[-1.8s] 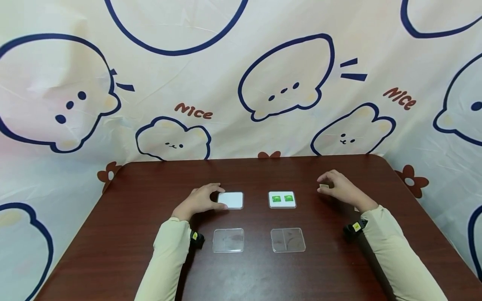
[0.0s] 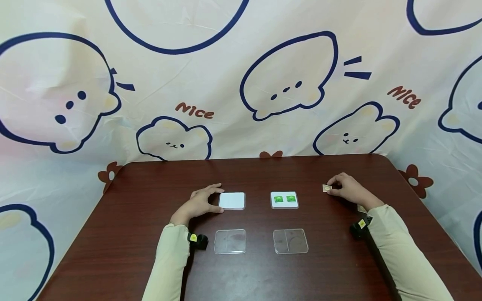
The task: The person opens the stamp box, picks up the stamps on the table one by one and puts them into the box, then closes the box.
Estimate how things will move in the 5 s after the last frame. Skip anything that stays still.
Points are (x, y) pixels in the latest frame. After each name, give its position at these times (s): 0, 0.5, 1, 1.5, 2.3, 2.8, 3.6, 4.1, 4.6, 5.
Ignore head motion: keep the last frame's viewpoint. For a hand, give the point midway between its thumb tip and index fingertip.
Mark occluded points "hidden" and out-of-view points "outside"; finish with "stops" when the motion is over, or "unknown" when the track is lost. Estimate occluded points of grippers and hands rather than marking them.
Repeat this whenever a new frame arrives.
small yellow stamp: (327, 188) (322, 189) (303, 188) (280, 187) (255, 191) (246, 196) (237, 199) (231, 199) stops
right hand: (323, 189) (318, 189) (300, 189) (277, 189) (252, 192) (242, 197) (231, 199) (225, 200) stops

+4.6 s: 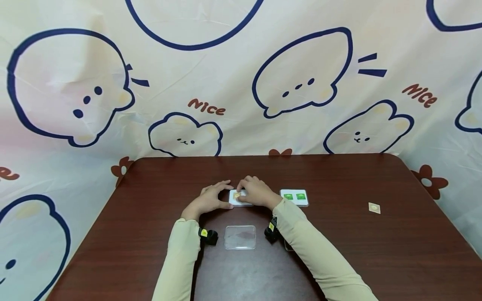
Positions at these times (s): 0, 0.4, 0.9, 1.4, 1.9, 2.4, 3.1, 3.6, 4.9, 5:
right hand: (232, 196) (232, 196) (236, 194) (248, 189) (271, 183) (306, 180) (345, 192) (364, 202) (369, 211) (369, 211)

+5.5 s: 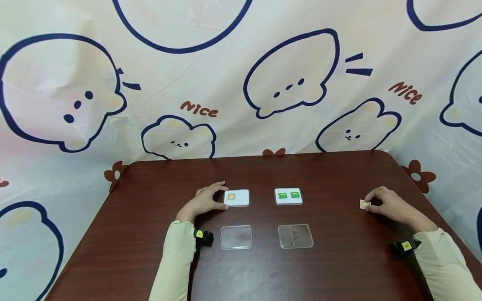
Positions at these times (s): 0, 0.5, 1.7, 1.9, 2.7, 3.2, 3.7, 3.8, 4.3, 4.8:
small yellow stamp: (364, 205) (363, 204) (363, 204) (362, 205) (361, 205) (361, 204) (356, 201) (355, 201) (346, 197) (325, 190)
right hand: (360, 206) (359, 205) (360, 205) (359, 205) (359, 204) (358, 203) (352, 202) (350, 202) (342, 199) (323, 192)

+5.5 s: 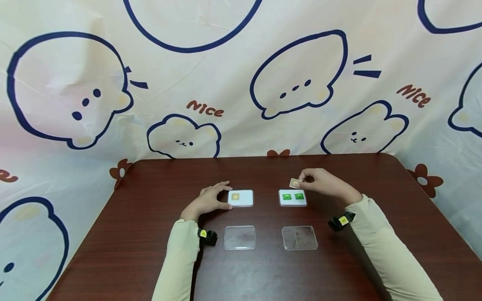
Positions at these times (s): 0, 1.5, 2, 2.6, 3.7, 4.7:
small yellow stamp: (295, 183) (247, 197) stops
right hand: (294, 186) (247, 199) (245, 198) (244, 196) (245, 204) (246, 237)

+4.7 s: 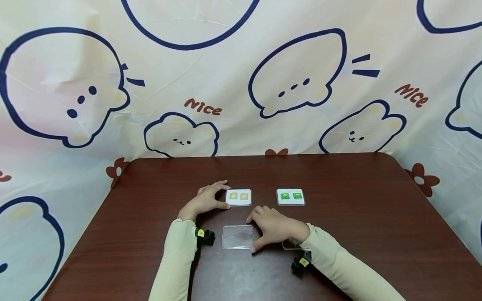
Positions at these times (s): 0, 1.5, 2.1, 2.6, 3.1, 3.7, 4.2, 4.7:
clear plastic box lid: (238, 237) (243, 220) (243, 204) (241, 196) stops
right hand: (244, 236) (249, 218) (248, 204) (245, 196) (242, 197) stops

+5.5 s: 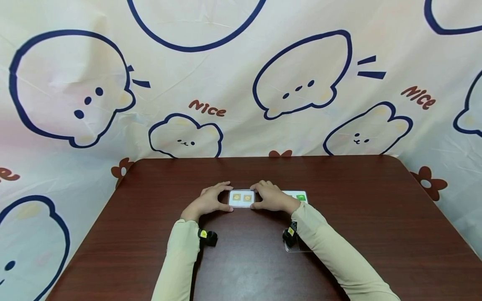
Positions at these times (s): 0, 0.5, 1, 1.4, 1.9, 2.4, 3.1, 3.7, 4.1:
left hand: (229, 198) (229, 199) (229, 199) (229, 198) (238, 190) (266, 186) (281, 192) (281, 196) (279, 197)
right hand: (245, 197) (245, 197) (245, 197) (245, 197) (256, 198) (281, 209) (300, 235) (302, 240) (302, 240)

